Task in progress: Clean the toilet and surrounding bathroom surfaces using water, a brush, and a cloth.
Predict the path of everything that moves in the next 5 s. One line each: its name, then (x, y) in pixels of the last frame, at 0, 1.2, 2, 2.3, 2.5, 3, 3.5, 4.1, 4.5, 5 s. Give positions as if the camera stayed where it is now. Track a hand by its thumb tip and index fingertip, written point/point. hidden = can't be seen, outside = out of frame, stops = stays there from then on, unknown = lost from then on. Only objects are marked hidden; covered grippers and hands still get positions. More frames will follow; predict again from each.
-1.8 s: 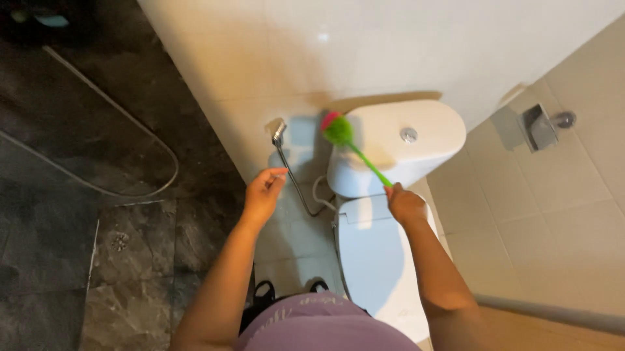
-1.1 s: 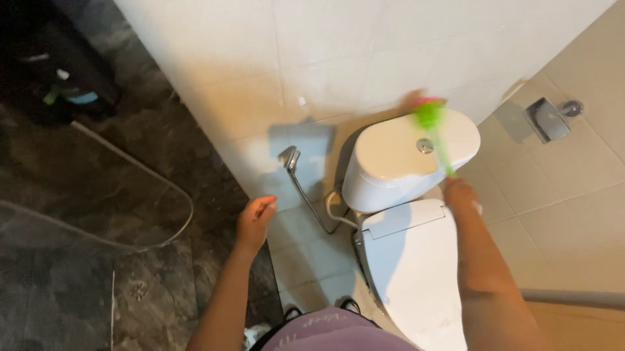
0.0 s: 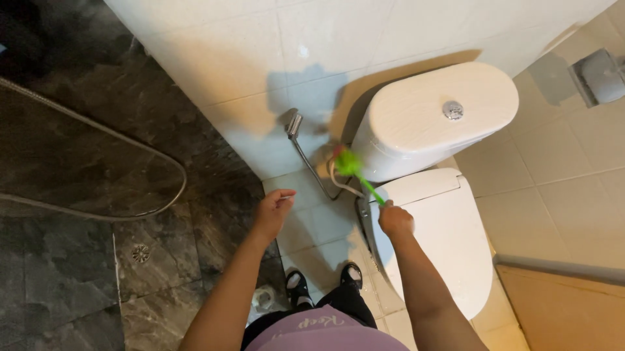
green and pink toilet brush: (362, 180) (389, 182) (402, 195) (402, 195) (403, 196) (415, 192) (378, 204) (433, 179) (432, 191) (477, 157)
left hand: (292, 200)/(293, 194) (305, 202)/(307, 196) (304, 203)/(307, 197) (311, 203)/(314, 197) (311, 201)/(313, 196) (313, 206)/(317, 201) (312, 203)/(317, 198) (312, 203)/(314, 197) (385, 192)/(394, 178) (420, 160)/(447, 135)
right hand: (382, 203)/(391, 206) (422, 216)/(433, 221) (442, 225)/(455, 230) (438, 227)/(452, 232) (436, 227)/(447, 234) (386, 220)/(378, 227) (341, 254)/(346, 251) (387, 209)/(388, 216) (409, 210)/(408, 219) (468, 199)/(462, 202)

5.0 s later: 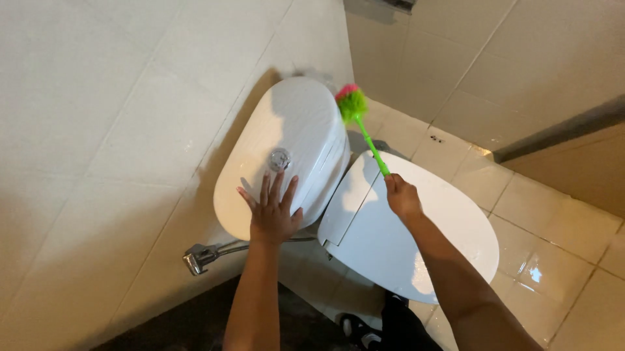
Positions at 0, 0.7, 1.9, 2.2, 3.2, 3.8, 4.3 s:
green and pink toilet brush: (365, 134) (367, 138) (349, 186) (342, 185) (344, 214) (366, 231) (404, 183)
left hand: (300, 209)/(295, 178) (298, 212)/(293, 184) (304, 218)/(292, 190) (270, 224)/(259, 199) (287, 224)/(282, 199) (290, 217)/(284, 193) (290, 216)/(281, 190)
right hand: (389, 179)/(391, 180) (384, 151)/(387, 159) (343, 213)/(344, 219) (324, 234)/(326, 239) (338, 268)/(341, 271) (399, 262)/(413, 264) (411, 230)/(423, 235)

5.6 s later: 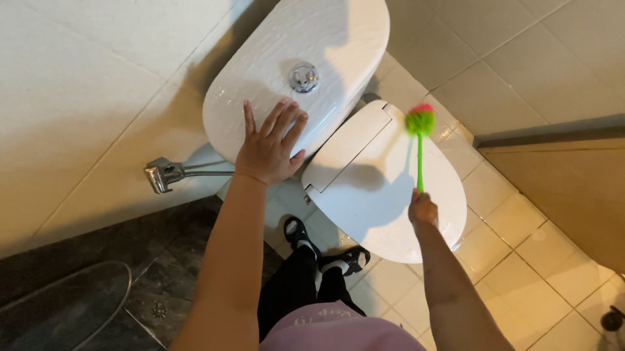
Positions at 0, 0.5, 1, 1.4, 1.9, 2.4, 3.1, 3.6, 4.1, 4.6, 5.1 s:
green and pink toilet brush: (420, 150) (380, 175) (378, 192) (336, 197) (431, 243) (367, 160) (389, 170) (435, 224) (350, 163) (411, 247) (344, 216)
left hand: (302, 151)/(304, 117) (294, 158)/(307, 148) (287, 162)/(297, 162) (287, 164)/(297, 162) (285, 161)/(294, 160) (286, 164)/(289, 165) (284, 162)/(291, 165) (284, 163)/(293, 163) (283, 161)/(289, 164) (284, 162)/(294, 161) (292, 156)/(299, 161)
right hand: (410, 193)/(418, 202) (396, 213)/(402, 221) (353, 218)/(351, 227) (338, 241)/(342, 250) (387, 254)/(385, 255) (370, 218)/(380, 207) (370, 208)/(370, 211) (404, 229)/(395, 233) (349, 204)/(354, 212) (371, 251)/(367, 256) (341, 261)/(345, 269)

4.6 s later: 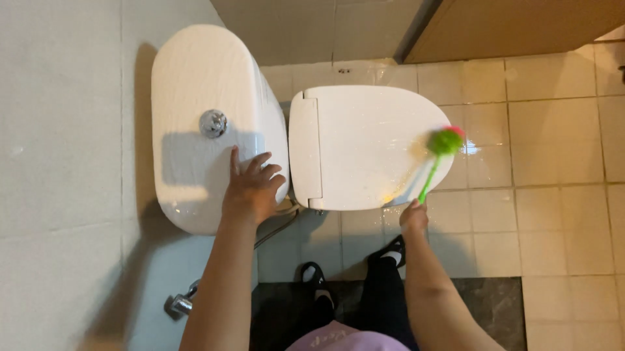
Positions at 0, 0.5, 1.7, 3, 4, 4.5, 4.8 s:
green and pink toilet brush: (435, 167) (364, 195) (368, 218) (396, 207) (401, 218) (431, 196) (410, 182)
left hand: (273, 192)/(279, 185) (274, 181)/(283, 180) (266, 205)/(267, 206) (269, 206)/(271, 208) (268, 208)/(270, 205) (271, 210)/(270, 206) (273, 212)/(271, 209)
right hand: (410, 199)/(412, 207) (397, 231)/(407, 233) (397, 256)/(406, 260) (393, 252)/(400, 258) (428, 253)/(434, 261) (416, 236)/(422, 247) (403, 230)/(415, 237)

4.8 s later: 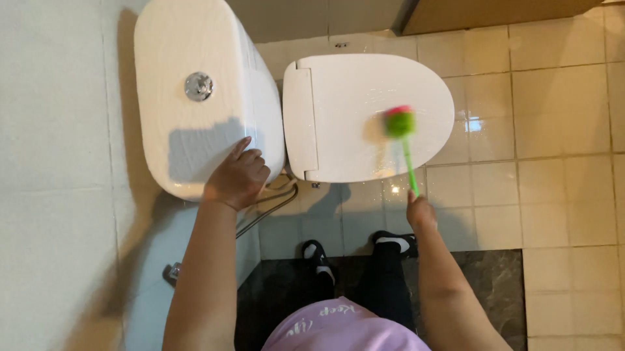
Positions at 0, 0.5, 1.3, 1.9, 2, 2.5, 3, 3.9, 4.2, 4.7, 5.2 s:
green and pink toilet brush: (406, 152) (346, 143) (336, 97) (352, 111) (379, 104) (423, 120) (344, 159) (358, 155) (397, 156) (370, 162) (359, 130)
right hand: (399, 201)/(412, 208) (377, 175)/(386, 188) (355, 137)/(365, 145) (380, 144)/(391, 150) (401, 140)/(411, 148) (402, 152)/(403, 164) (377, 191)/(390, 193) (366, 196)/(375, 204) (387, 194)/(395, 203) (388, 201)/(397, 209) (365, 171)/(374, 181)

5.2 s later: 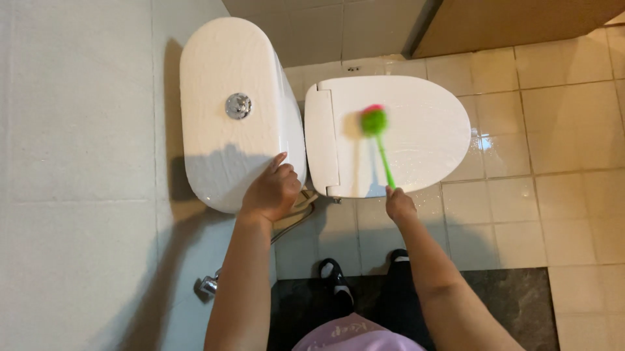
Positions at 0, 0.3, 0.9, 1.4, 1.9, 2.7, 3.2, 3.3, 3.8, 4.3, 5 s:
green and pink toilet brush: (381, 147) (373, 136) (427, 142) (469, 152) (469, 138) (458, 119) (337, 132) (330, 133) (336, 125) (397, 114) (380, 128)
white toilet lid with seat: (387, 137) (387, 137) (387, 137) (387, 137) (386, 137) (377, 116) (301, 117) (294, 119) (292, 114) (297, 119) (297, 113)
left hand: (293, 188)/(292, 192) (294, 188)/(294, 191) (295, 186)/(294, 189) (298, 188)/(295, 187) (293, 191)/(292, 186) (315, 201)/(316, 160) (300, 190)/(322, 172) (299, 188)/(317, 173) (312, 191)/(310, 179) (312, 199)/(305, 187) (318, 194)/(308, 183)
right hand: (388, 187)/(397, 197) (380, 174)/(388, 186) (420, 181)/(424, 192) (434, 179)/(433, 184) (441, 167)/(440, 171) (421, 180)/(417, 170) (336, 184)/(324, 180) (330, 186)/(318, 181) (332, 179)/(326, 182) (413, 145)/(417, 136) (399, 161)/(402, 150)

